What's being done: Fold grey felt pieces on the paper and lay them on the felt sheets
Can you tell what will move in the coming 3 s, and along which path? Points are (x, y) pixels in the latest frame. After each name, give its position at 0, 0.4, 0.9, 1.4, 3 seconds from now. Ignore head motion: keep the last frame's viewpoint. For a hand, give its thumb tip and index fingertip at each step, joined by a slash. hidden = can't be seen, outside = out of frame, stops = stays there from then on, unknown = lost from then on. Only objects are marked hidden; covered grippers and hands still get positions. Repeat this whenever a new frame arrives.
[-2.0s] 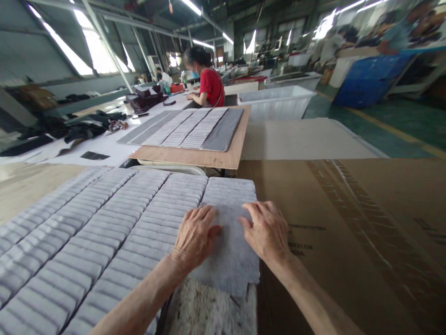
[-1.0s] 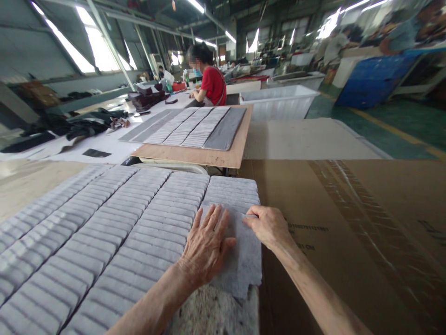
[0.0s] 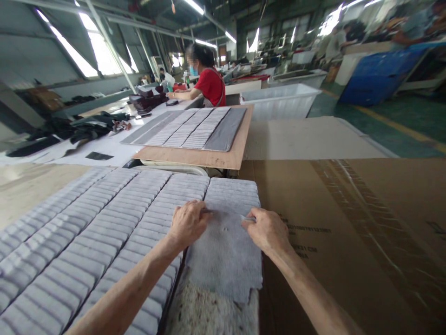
left hand: (209, 214)/(207, 216) (204, 213)/(202, 220) (224, 231)/(221, 208) (238, 248)/(229, 215) unknown
right hand: (246, 221)/(247, 221) (245, 219)/(249, 223) (247, 221)/(248, 224) (225, 227)/(228, 209) unknown

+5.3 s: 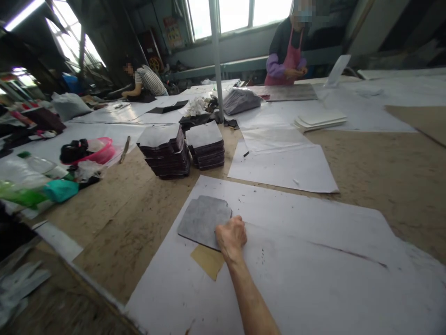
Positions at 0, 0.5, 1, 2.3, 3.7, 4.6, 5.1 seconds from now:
stack of grey felt pieces with maroon backing: (203, 221) (211, 219) (315, 294) outside outside outside outside
right hand: (223, 221)/(231, 220) (229, 215)/(235, 216) outside unknown

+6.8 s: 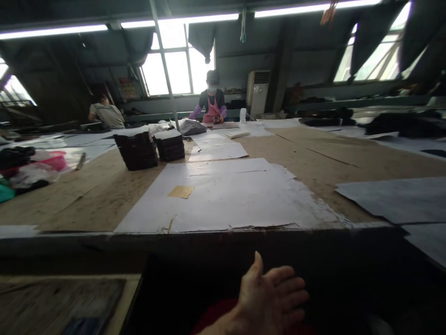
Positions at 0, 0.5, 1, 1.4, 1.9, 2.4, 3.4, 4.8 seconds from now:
left hand: (255, 250)/(294, 266) (241, 225)/(272, 235) (246, 241)/(281, 251) outside/(313, 279) unknown

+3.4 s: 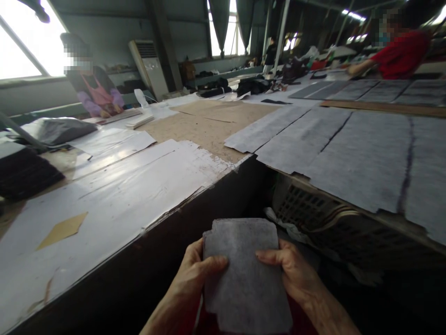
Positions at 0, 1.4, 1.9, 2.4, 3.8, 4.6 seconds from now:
stack of grey felt pieces with maroon backing: (244, 274) (238, 262) (240, 266) (237, 257) (234, 257) (234, 262)
left hand: (230, 257)/(229, 244) (221, 247)/(220, 240) (218, 254)/(217, 242) (220, 250)/(219, 230) (218, 250)/(216, 244) (205, 234)/(208, 231)
right hand: (259, 254)/(250, 243) (257, 247)/(251, 239) (257, 251)/(248, 247) (252, 254)/(246, 241) (264, 225)/(257, 226) (254, 238)/(248, 233)

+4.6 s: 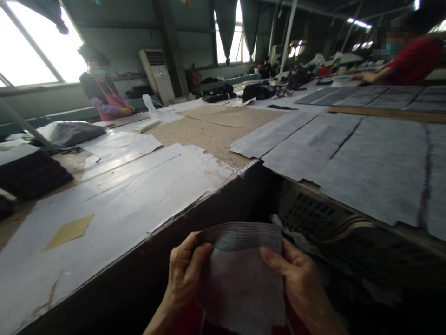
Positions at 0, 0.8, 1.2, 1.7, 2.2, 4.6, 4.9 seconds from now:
stack of grey felt pieces with maroon backing: (241, 274) (243, 260) (235, 264) (235, 267) (242, 267) (240, 231) (224, 252)
left hand: (211, 242)/(213, 239) (213, 258)/(218, 243) (221, 257)/(223, 238) (217, 256)/(222, 238) (216, 264)/(221, 248) (221, 240)/(220, 238) (222, 246)/(223, 246)
right hand: (262, 249)/(255, 243) (268, 255)/(260, 227) (269, 262)/(259, 242) (264, 264)/(253, 246) (258, 272)/(248, 249) (262, 251)/(246, 228) (259, 260)/(247, 232)

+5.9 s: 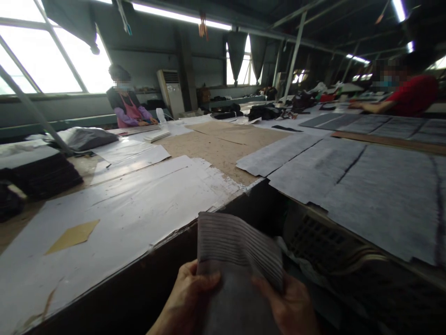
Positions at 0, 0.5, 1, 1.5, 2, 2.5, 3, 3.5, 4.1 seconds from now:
stack of grey felt pieces with maroon backing: (236, 277) (191, 204) (186, 186) (188, 187) (189, 192) (185, 182) (184, 187) (186, 188) (177, 189)
left hand: (224, 276)/(225, 266) (179, 193)/(179, 193) (174, 188)/(160, 177) (184, 196)/(178, 181) (176, 181)/(170, 180) (173, 172)/(167, 170) (173, 179)/(171, 175) (173, 180)/(173, 177) (165, 170)/(163, 172)
right hand: (255, 273)/(252, 265) (202, 184)/(204, 176) (198, 177)/(207, 166) (195, 186)/(193, 176) (200, 177)/(199, 174) (195, 167)/(192, 164) (173, 201)/(167, 188) (176, 207)/(168, 208) (159, 176)/(157, 166)

